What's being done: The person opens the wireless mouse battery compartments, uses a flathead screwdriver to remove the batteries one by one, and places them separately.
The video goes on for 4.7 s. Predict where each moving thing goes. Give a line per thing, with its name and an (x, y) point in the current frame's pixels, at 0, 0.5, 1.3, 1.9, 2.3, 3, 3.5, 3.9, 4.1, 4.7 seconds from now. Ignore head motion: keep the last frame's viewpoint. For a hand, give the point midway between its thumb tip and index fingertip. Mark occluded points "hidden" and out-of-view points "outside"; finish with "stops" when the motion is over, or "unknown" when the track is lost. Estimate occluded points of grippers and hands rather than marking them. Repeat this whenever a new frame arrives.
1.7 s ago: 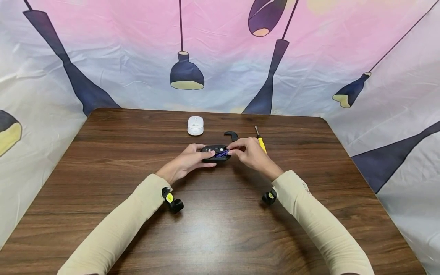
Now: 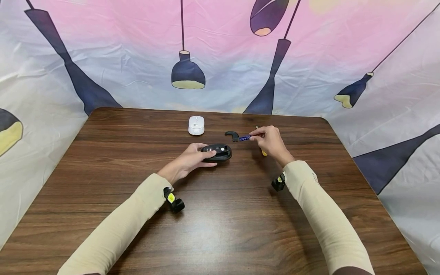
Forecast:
black wireless mouse: (217, 152) (218, 153) (217, 152) (219, 153) (223, 153) (230, 152) stops
left hand: (208, 150) (209, 151) (209, 151) (211, 151) (215, 151) (222, 148) (221, 148) (215, 146) (208, 145) (184, 140)
right hand: (245, 137) (246, 137) (249, 140) (249, 140) (248, 140) (249, 140) (248, 140) (239, 135) (227, 133) (192, 138)

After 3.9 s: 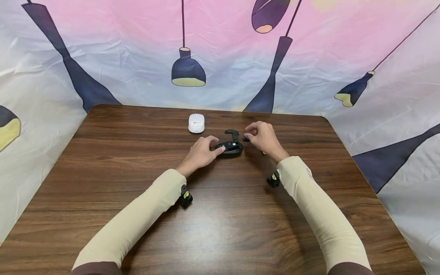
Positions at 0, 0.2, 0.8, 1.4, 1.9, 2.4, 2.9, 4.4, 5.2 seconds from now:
white wireless mouse: (196, 123) (196, 123) (196, 123) (195, 123) (194, 123) (194, 127) (192, 133) (194, 158) (200, 169)
left hand: (215, 144) (208, 143) (185, 138) (182, 127) (186, 128) (184, 129) (182, 134) (185, 161) (190, 174)
right hand: (239, 133) (227, 131) (192, 136) (192, 130) (193, 130) (194, 132) (193, 144) (194, 161) (198, 171)

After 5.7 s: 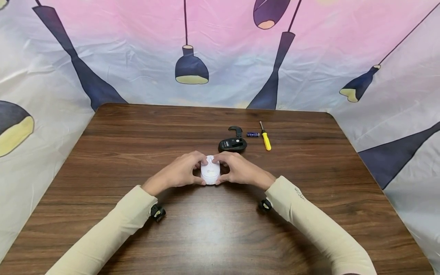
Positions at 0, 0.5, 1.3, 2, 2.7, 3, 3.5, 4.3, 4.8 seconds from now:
white wireless mouse: (210, 170) (218, 173) (223, 174) (226, 168) (226, 164) stops
left hand: (200, 174) (209, 177) (213, 179) (219, 171) (220, 160) (219, 159) (220, 152) (221, 153) (221, 160)
right hand: (208, 172) (216, 173) (221, 174) (222, 169) (222, 157) stops

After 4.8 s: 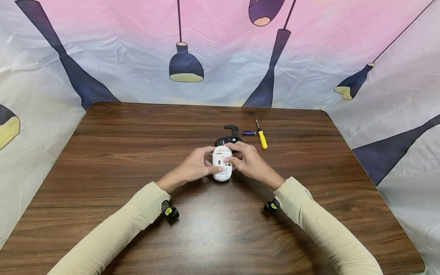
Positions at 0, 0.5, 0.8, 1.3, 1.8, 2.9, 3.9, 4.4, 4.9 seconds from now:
white battery cover: (224, 150) (224, 152) (225, 151) (224, 150) (225, 146) (248, 155) stops
right hand: (218, 154) (219, 154) (220, 154) (219, 152) (221, 148) (243, 156) (244, 153) (244, 153) (250, 144)

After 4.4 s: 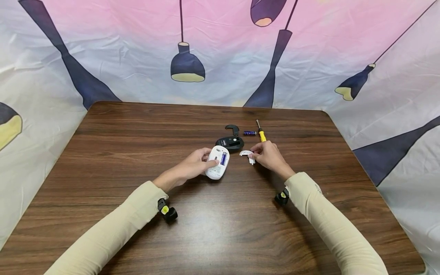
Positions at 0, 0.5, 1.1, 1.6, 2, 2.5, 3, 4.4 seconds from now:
white wireless mouse: (217, 163) (218, 162) (217, 163) (217, 161) (217, 159) (216, 156) stops
yellow-handled screwdriver: (262, 134) (262, 134) (262, 135) (262, 135) (263, 132) (260, 129) (254, 135) (249, 144)
right hand: (245, 154) (251, 144) (259, 142) (259, 145) (263, 143) (263, 137) (261, 138) (251, 140)

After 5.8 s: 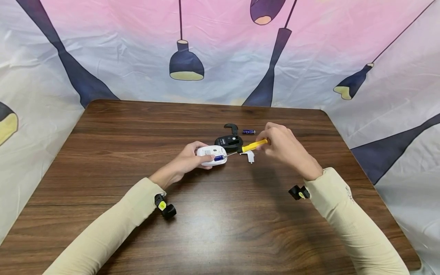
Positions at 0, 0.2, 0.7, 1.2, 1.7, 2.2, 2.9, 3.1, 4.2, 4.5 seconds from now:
yellow-handled screwdriver: (247, 148) (249, 148) (250, 149) (251, 151) (251, 153) (250, 154) (249, 155) (249, 155) (270, 136) (271, 136)
right hand: (252, 146) (254, 144) (257, 146) (257, 151) (255, 154) (254, 155) (252, 156) (252, 157) (276, 142) (277, 143)

